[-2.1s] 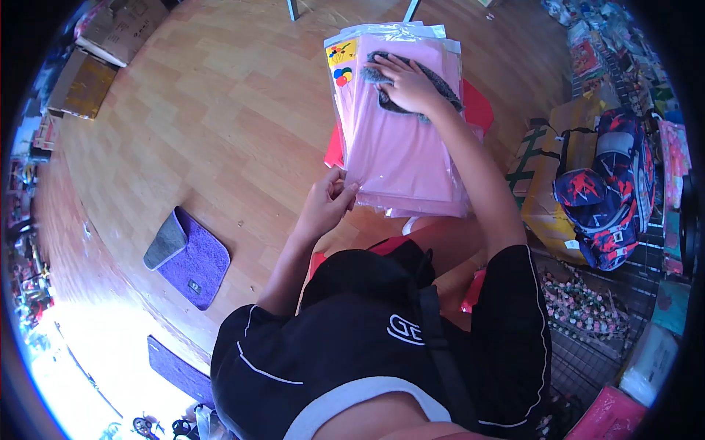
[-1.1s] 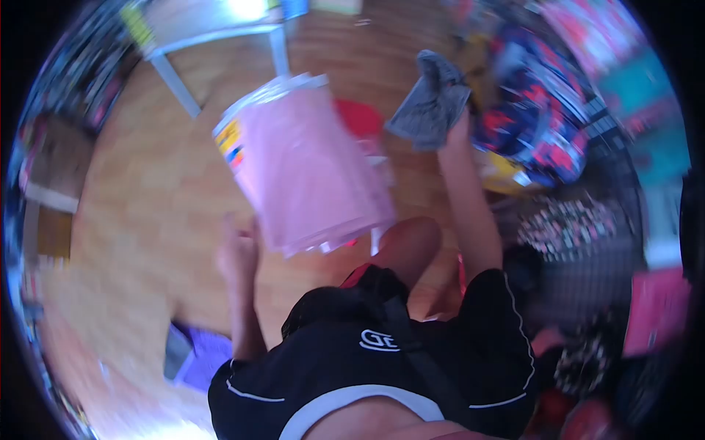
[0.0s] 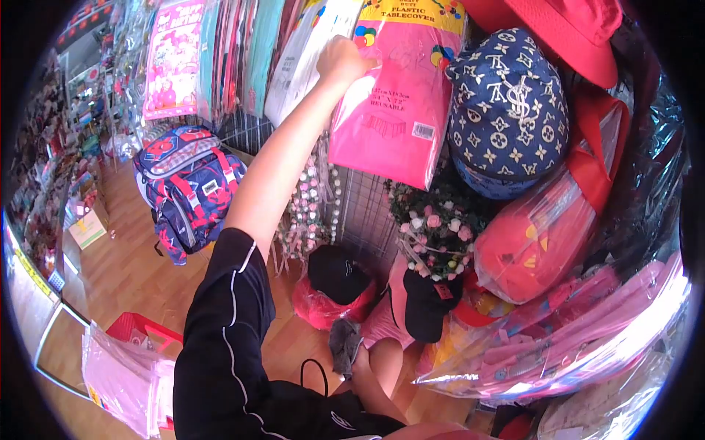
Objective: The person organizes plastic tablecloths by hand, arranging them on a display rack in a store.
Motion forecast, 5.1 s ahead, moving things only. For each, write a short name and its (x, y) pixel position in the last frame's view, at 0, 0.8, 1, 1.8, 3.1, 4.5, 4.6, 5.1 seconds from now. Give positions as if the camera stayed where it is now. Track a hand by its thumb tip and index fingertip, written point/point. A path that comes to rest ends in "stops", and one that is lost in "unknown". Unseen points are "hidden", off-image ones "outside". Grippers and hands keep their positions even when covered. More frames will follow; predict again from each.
gray cleaning cloth: (345, 344) (345, 343) (345, 343) (153, 329) (112, 372) (122, 369) (118, 353) (145, 304)
hot pink tablecover package: (394, 93) (308, 79) (269, 76) (123, 373) stops

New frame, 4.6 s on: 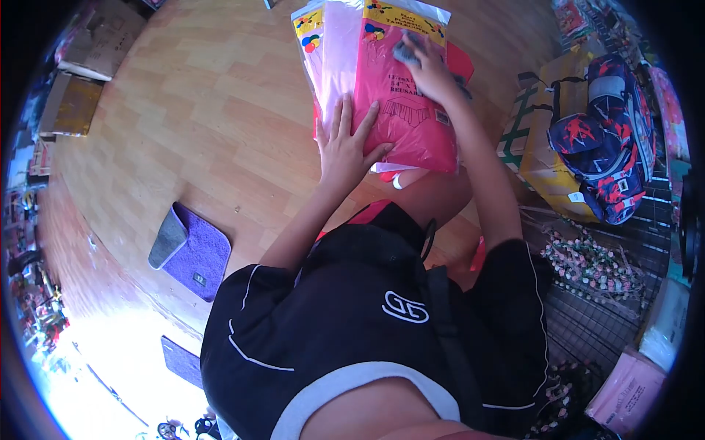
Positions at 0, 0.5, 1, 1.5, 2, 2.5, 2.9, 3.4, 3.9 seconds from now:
gray cleaning cloth: (421, 60) (515, 112) (545, 192) (341, 97) (383, 33) (449, 36) (550, 153) (503, 280) (501, 299)
hot pink tablecover package: (404, 88) (406, 89) (343, 9) (397, 73) (383, 86) (381, 83) (403, 65) (409, 8) (341, 55)
left hand: (390, 146)/(376, 104) (421, 170)/(437, 134) outside (352, 121)/(343, 97) (351, 122)/(338, 98) (349, 120)/(343, 101) (376, 68)/(380, 58) (437, 88)/(468, 71) (579, 230)/(607, 212)
right hand: (405, 58)/(405, 35) (528, 87)/(526, 84) (572, 178)/(564, 167) (363, 101)/(365, 75) (378, 37)/(383, 22) (455, 34)/(459, 38) (558, 148)/(551, 139) (516, 278)/(519, 270) (514, 313)/(513, 294)

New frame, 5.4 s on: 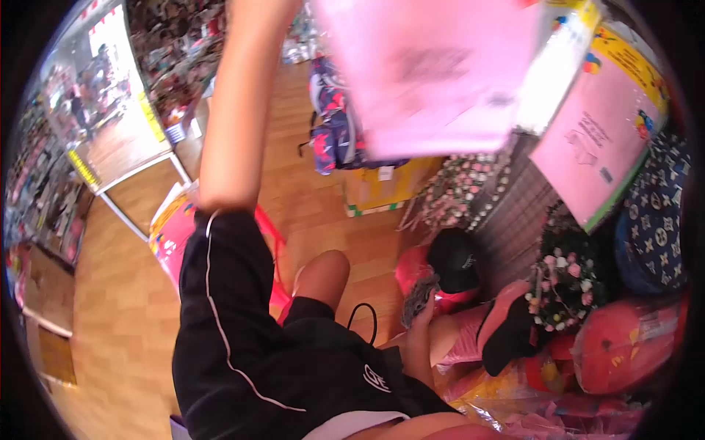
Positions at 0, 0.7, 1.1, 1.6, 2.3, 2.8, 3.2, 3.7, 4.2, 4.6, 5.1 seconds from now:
gray cleaning cloth: hidden (228, 227) (188, 238) (157, 225) (186, 196) (198, 253) (191, 279) (223, 233) (187, 247) (206, 224) (250, 232)
light pink tablecover package: hidden (201, 250) (200, 250) (200, 250) (192, 256) (198, 259) (198, 255) (191, 257) (178, 248) (179, 246) (188, 255)

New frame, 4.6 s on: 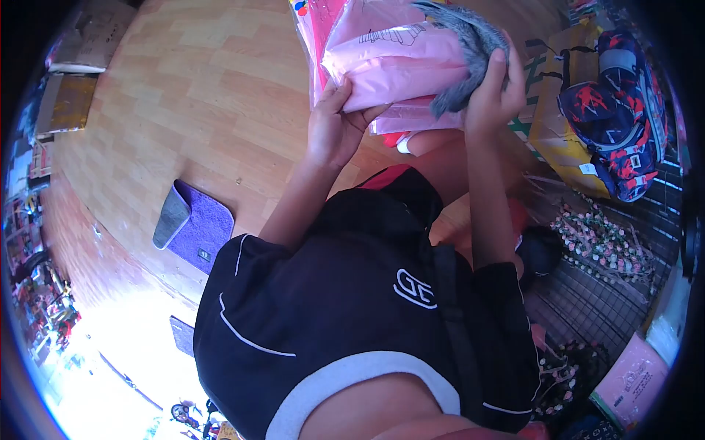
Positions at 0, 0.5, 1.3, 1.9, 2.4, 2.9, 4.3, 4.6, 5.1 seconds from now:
gray cleaning cloth: (471, 55) (481, 98) (518, 213) (522, 259) (506, 292) (493, 293) (490, 280) (497, 268) (597, 328)
light pink tablecover package: (394, 38) (396, 60) (452, 79) stops
light pink tablecover package: (630, 382) (630, 382) (630, 382) (630, 382) (630, 382) (630, 382) hidden (676, 255) (599, 183)
left hand: (342, 76)/(361, 64) (323, 100)/(333, 93) (374, 3)/(399, 6) (554, 13)/(565, 29) (664, 144)/(663, 161) (644, 349)/(644, 348) unknown
right hand: (476, 54)/(477, 34) (513, 88)/(513, 78) (552, 231)/(556, 224) (544, 275)/(549, 268) (521, 304)/(523, 299) (506, 306)/(509, 301) (505, 295)/(507, 289) (516, 281)/(519, 272) (600, 338)/(608, 336)

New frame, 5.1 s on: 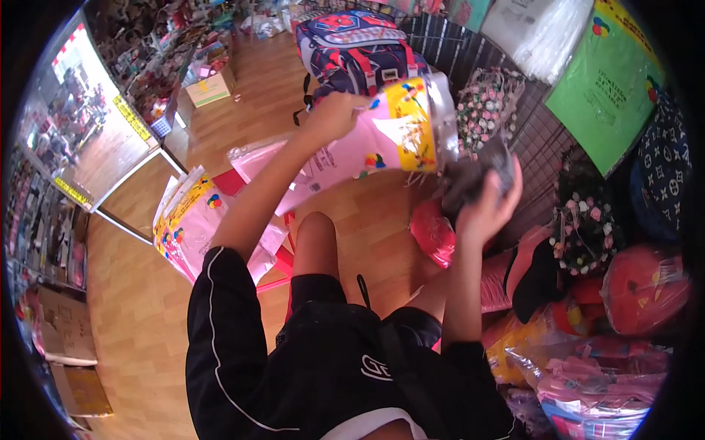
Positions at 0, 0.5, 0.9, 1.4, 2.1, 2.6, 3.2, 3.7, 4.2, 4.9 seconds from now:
gray cleaning cloth: (477, 176) (463, 178) (465, 161) (464, 210) (481, 164) (532, 157) (445, 174) (436, 178) (445, 178) (439, 153)
light pink tablecover package: (347, 143) (355, 158) (381, 175) (401, 174) (408, 179) (433, 179) (417, 184) (409, 185) (408, 194) (405, 220)
left hand: (356, 108)/(374, 99) (367, 121)/(378, 110) (374, 143)/(385, 130) (374, 152)/(379, 146) (389, 154)/(394, 147) (442, 146)/(442, 141) (418, 170)/(425, 160) (401, 171)/(411, 161) (402, 180)/(411, 168) (402, 194)/(413, 185)
right hand: (489, 172)/(499, 156) (480, 163)/(477, 156) (466, 152)/(467, 148) (469, 152)/(458, 150) (468, 170)/(467, 146) (526, 145)/(526, 129) (441, 162)/(450, 149) (437, 166)/(443, 151) (447, 164)/(449, 145) (438, 149)/(435, 142)

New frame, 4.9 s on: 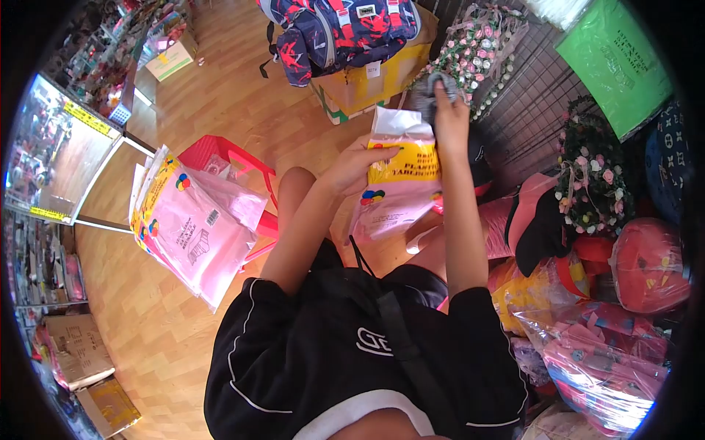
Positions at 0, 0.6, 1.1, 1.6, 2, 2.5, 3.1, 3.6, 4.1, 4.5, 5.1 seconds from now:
gray cleaning cloth: (434, 97) (438, 99) (543, 142) (366, 146) (499, 132) (460, 114) (444, 102) (323, 117) (250, 117) (242, 121) (200, 251)
light pink tablecover package: (399, 176) (399, 169) (393, 154) (406, 157) (391, 157) (391, 169) (385, 150) (202, 180) (108, 202) (179, 214) (174, 228)
left hand: (394, 148)/(406, 136) (406, 155)/(415, 141) (378, 131)/(389, 122) (365, 126)/(385, 115) (362, 117)/(390, 127) (360, 122)/(386, 130) (339, 103)/(373, 106) (119, 178)/(131, 164) (73, 222)/(77, 211) (90, 194)/(93, 195) (213, 270)/(180, 263)
right hand: (434, 92)/(428, 84) (432, 94)/(425, 84) (588, 139)/(577, 106) (378, 150)/(372, 121) (514, 125)/(503, 110) (462, 112)/(464, 102) (437, 97)/(436, 90) (334, 100)/(307, 101) (254, 102)/(232, 108) (251, 97)/(223, 110) (195, 248)/(174, 243)

